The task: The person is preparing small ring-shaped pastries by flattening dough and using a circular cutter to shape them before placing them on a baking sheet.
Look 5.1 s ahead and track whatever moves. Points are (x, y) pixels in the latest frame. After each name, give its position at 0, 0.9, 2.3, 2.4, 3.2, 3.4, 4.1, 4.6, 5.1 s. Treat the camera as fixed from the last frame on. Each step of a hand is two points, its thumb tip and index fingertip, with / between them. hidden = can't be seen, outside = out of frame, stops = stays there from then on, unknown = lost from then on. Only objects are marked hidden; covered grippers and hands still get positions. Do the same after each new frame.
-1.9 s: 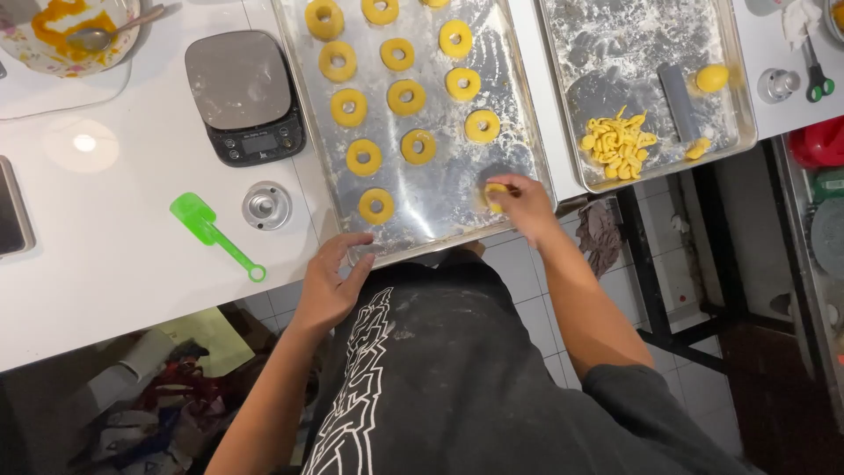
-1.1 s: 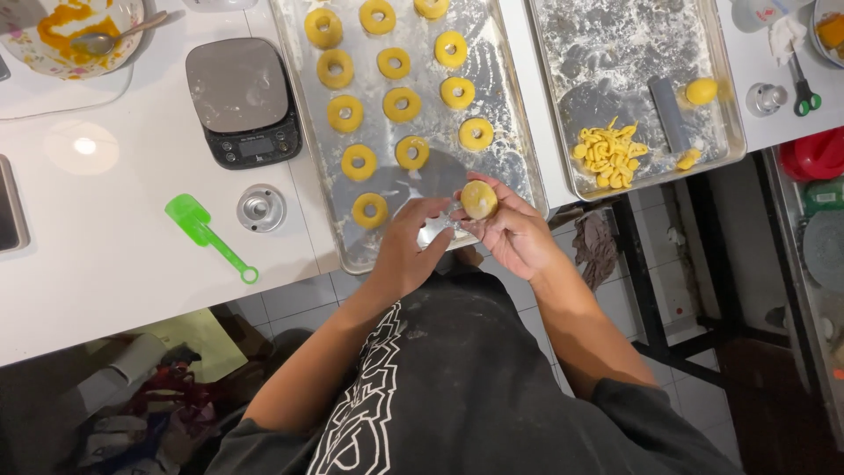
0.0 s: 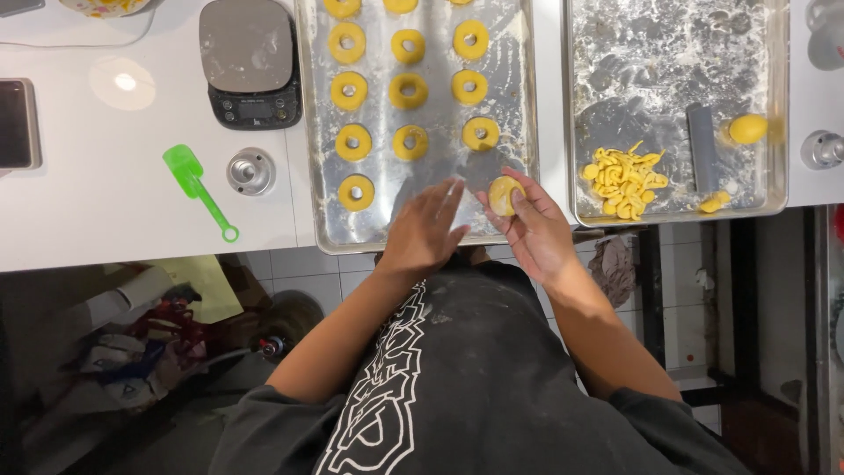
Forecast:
yellow dough piece (first): (505, 195) (537, 204) (657, 105) (654, 105) stops
gray rolling pin: (703, 149) (703, 149) (747, 118) (749, 119) (668, 103) (668, 100) (670, 73) (665, 112) (657, 131)
left hand: (468, 223)/(466, 185) (442, 248)/(416, 192) (669, 122)/(650, 83) (656, 123)/(654, 94) (654, 107)/(647, 74) (662, 90)/(640, 62) (669, 34)/outside (665, 121)/(655, 77) (642, 82)/(646, 73)
right hand: (517, 193)/(506, 171) (555, 195)/(544, 186) (743, 122)/(764, 104) (746, 124)/(766, 105) (694, 102)/(694, 83) (693, 95)/(693, 73) (697, 43)/(715, 10) (675, 136)/(697, 97) (674, 155)/(684, 138)

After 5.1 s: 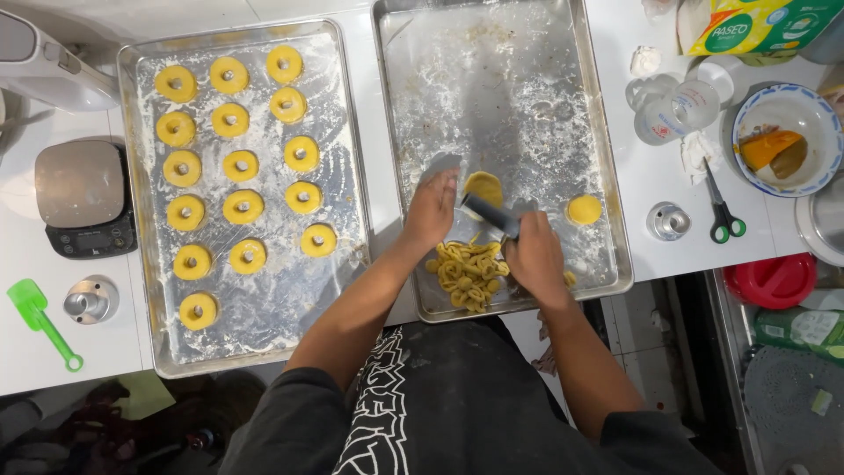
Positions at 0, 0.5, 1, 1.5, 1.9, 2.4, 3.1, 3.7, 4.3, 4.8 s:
gray rolling pin: (494, 218) (546, 174) (543, 181) (500, 192) (475, 191) (478, 212) (494, 184) (525, 186) (498, 177) (498, 177)
left hand: (452, 182)/(461, 170) (474, 188)/(468, 192) (464, 206)/(457, 200) (460, 197)/(456, 166) (451, 194)/(451, 183) (453, 216)/(455, 207) (475, 210)/(466, 180) (469, 204)/(457, 184) (487, 218)/(488, 177) (483, 218)/(480, 178)
right hand: (511, 241)/(517, 224) (514, 217)/(534, 185) (495, 191)/(495, 184) (507, 204)/(509, 185) (490, 188)/(491, 161) (502, 224)/(500, 193) (500, 191)/(504, 207) (547, 194)/(516, 203) (649, 215)/(687, 199) (667, 223)/(691, 218)

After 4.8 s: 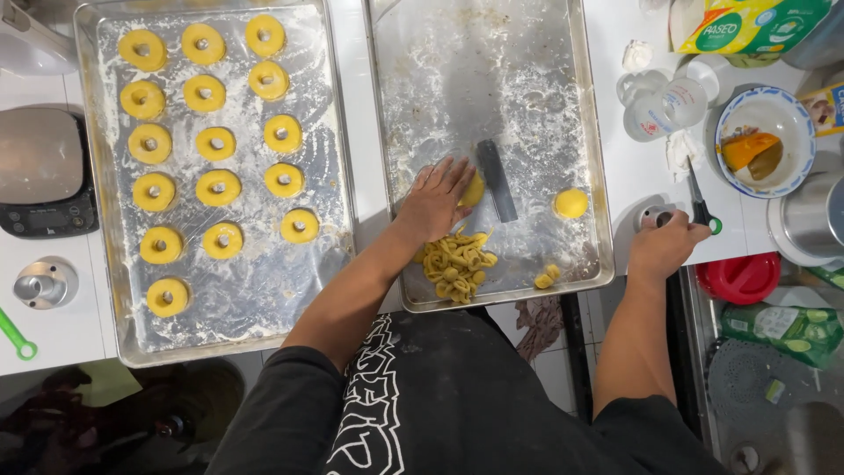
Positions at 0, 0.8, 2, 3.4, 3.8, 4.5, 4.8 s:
yellow dough piece (first): (471, 190) (447, 194) (447, 194) (447, 194) (447, 194) (470, 192) (479, 202)
round metal doughnut cutter: (655, 219) (461, 184) (461, 186) (452, 189) (448, 189) (476, 196) (480, 211)
left hand: (473, 208)/(471, 167) (446, 200)/(441, 182) (438, 208)/(429, 188) (426, 217)/(419, 201) (446, 212)/(440, 202) (459, 194)/(457, 179) (470, 203)/(469, 199)
right hand: (651, 220)/(674, 215) (460, 192)/(468, 167) (460, 195)/(467, 172) (452, 189)/(467, 178) (450, 192)/(460, 179) (493, 181)/(486, 191) (500, 194)/(484, 209)

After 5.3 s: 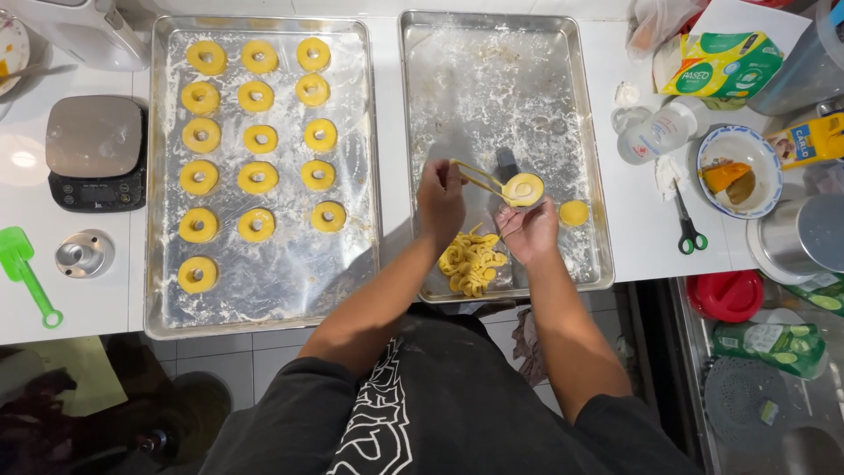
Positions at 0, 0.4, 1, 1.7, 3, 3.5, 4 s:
yellow dough piece (first): (524, 190) (559, 188) (638, 204) hidden (371, 243) (264, 278) (259, 276)
round metal doughnut cutter: (524, 193) (558, 190) (636, 206) (500, 204) (571, 242) (592, 229) (606, 233)
thin strip of yellow dough: (477, 178) (481, 176) (449, 180) (442, 179) stops
left hand: (454, 166)/(457, 171) (435, 171)/(437, 172) (436, 173)/(437, 174) (474, 179)/(510, 181) (377, 238)/(378, 229) (264, 276)/(270, 269) (246, 273)/(251, 260)
right hand: (535, 191)/(519, 197) (562, 190)/(546, 196) (642, 207)/(623, 206) (488, 207)/(508, 189) (569, 240)/(580, 235) (595, 223)/(605, 220) (610, 230)/(618, 224)

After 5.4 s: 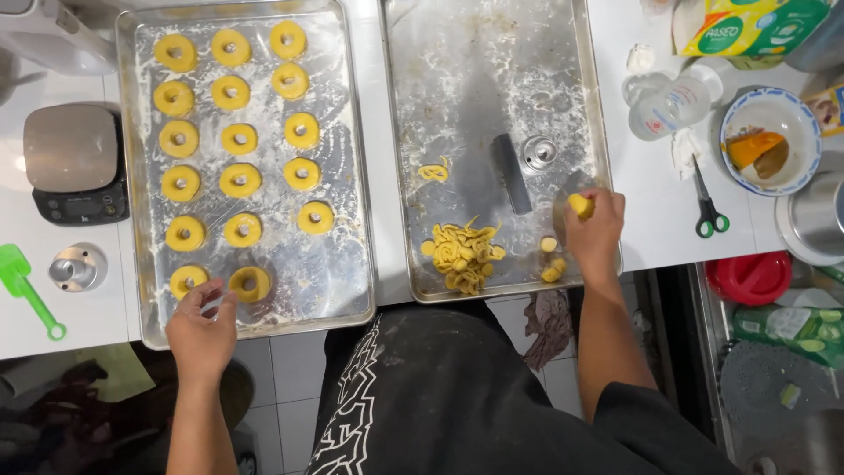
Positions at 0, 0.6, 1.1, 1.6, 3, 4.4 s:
yellow dough piece (second): (580, 205) (455, 121) (452, 121) (452, 121) (452, 121) (459, 121)
gray rolling pin: (512, 173) (512, 173) (510, 157) (454, 112) (452, 106) (497, 174)
left hand: (230, 298)/(220, 286) (256, 292)/(252, 279) (421, 151)/(427, 139) (436, 128)/(440, 112) (435, 105)/(433, 81) (445, 102)/(444, 78)
right hand: (568, 208)/(583, 198) (444, 119)/(444, 99) (509, 183)/(528, 159) (465, 125)/(462, 103) (465, 99)/(484, 65) (509, 200)/(517, 187)

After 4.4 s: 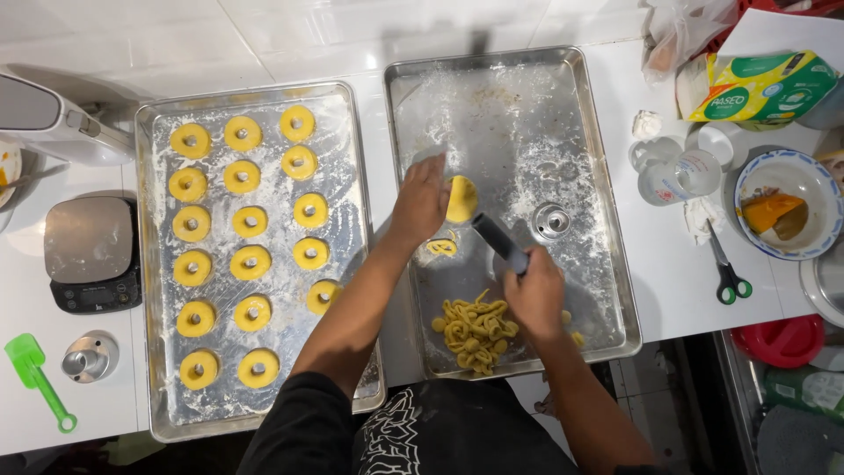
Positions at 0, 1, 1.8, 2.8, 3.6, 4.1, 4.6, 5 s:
gray rolling pin: (501, 244) (506, 212) (454, 180) (497, 269) stops
round metal doughnut cutter: (550, 222) (550, 222) (550, 222) (552, 225) (456, 191) (445, 194) hidden hidden
left hand: (446, 185)/(444, 160) (430, 189)/(430, 171) (468, 206)/(440, 158) (490, 210)/(485, 174) (440, 210)/(437, 189) (440, 212)/(436, 193) (432, 226)/(429, 205) (422, 247)/(421, 230)
right hand: (515, 273)/(521, 260) (514, 231)/(522, 207) (463, 167)/(471, 140) (541, 241)/(569, 210) (459, 202)/(459, 177) (434, 206)/(456, 192) (452, 195)/(449, 198) (460, 192)/(453, 196)

